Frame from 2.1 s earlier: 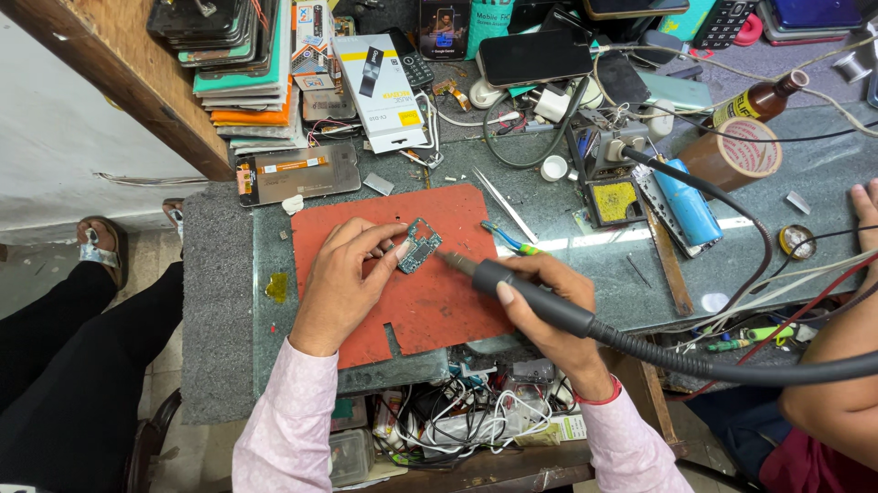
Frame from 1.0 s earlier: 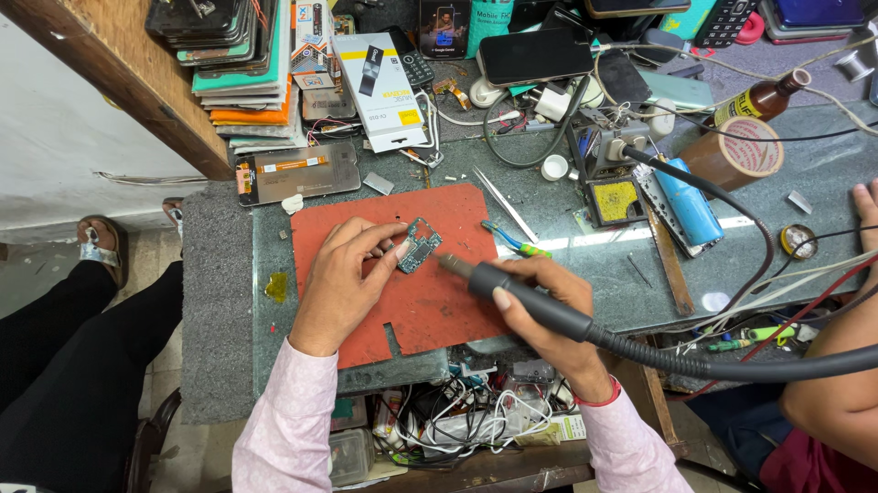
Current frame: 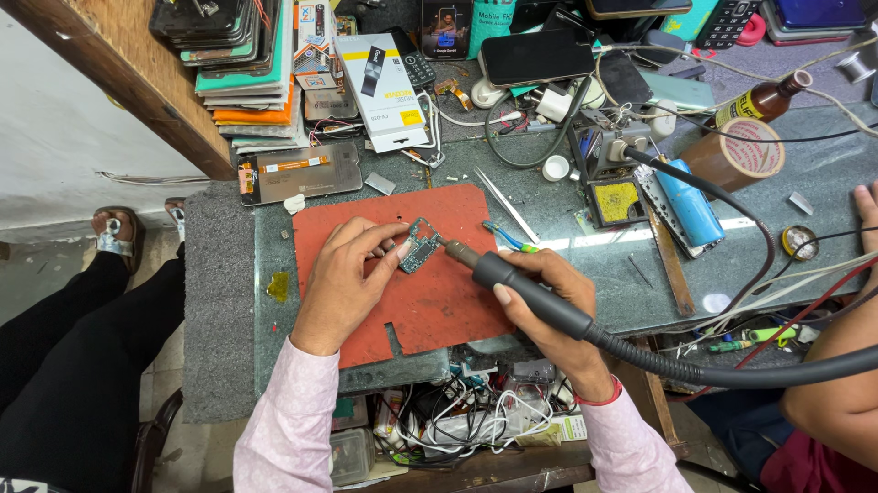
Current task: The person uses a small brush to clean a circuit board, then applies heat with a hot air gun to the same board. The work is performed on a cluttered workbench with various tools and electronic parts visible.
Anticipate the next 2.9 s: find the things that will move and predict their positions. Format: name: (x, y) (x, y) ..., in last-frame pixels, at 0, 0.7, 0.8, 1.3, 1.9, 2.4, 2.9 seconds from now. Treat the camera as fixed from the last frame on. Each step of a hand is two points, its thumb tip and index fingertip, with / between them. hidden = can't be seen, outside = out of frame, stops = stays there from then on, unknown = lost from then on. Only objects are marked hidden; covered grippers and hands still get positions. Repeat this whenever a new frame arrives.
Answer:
black hot air gun: (530, 293) (527, 295) (526, 297) (525, 300) (540, 291) (542, 322) (511, 387)
left hand: (403, 252)/(404, 228) (403, 250)/(405, 227) (402, 250)/(404, 226) (402, 252)/(401, 230) (402, 255)/(400, 234) (397, 257)/(392, 223) (471, 462)/(474, 345)
right hand: (501, 289)/(507, 260) (498, 291)/(503, 263) (499, 294)/(500, 267) (499, 296)/(504, 266) (513, 279)/(520, 261) (564, 321)/(531, 295) (569, 420)/(505, 327)

